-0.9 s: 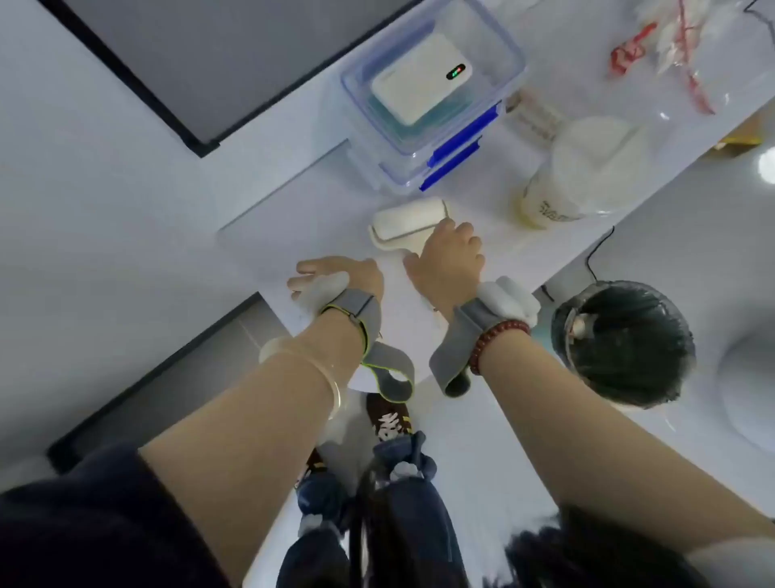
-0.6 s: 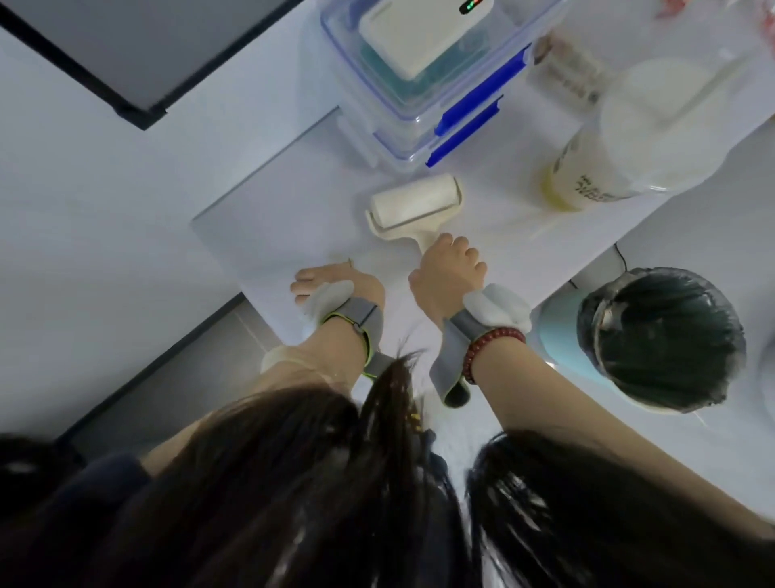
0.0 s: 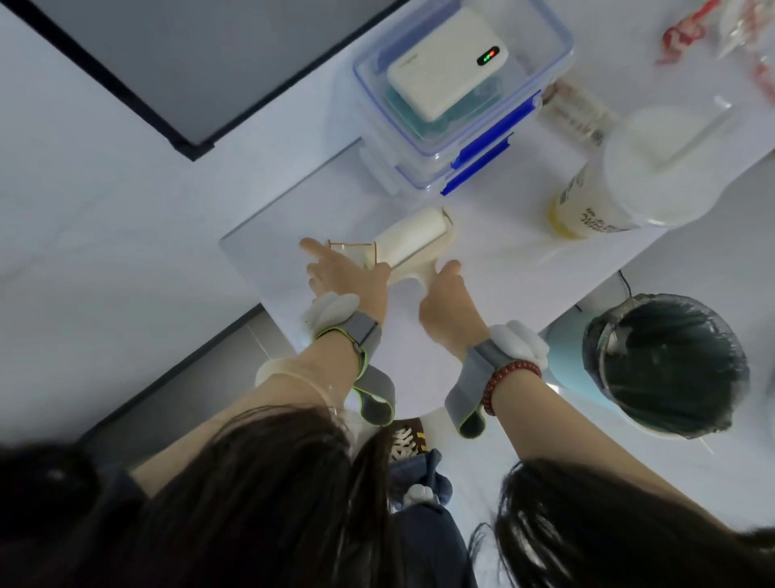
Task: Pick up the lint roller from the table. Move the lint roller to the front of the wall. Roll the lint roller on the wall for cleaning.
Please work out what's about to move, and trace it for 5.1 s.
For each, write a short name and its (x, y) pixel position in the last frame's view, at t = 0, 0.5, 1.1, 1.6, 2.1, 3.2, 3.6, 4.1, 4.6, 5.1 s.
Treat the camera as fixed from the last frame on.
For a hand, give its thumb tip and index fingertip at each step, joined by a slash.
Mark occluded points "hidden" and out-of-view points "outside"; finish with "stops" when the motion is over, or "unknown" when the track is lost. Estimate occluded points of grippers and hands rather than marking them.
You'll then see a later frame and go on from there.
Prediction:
cream lint roller: (418, 255) (337, 180) hidden hidden hidden hidden hidden hidden hidden hidden
left hand: (378, 264)/(322, 249) (220, 30)/(108, 84) unknown
right hand: (434, 295)/(441, 276) (385, 250)/(382, 205) unknown

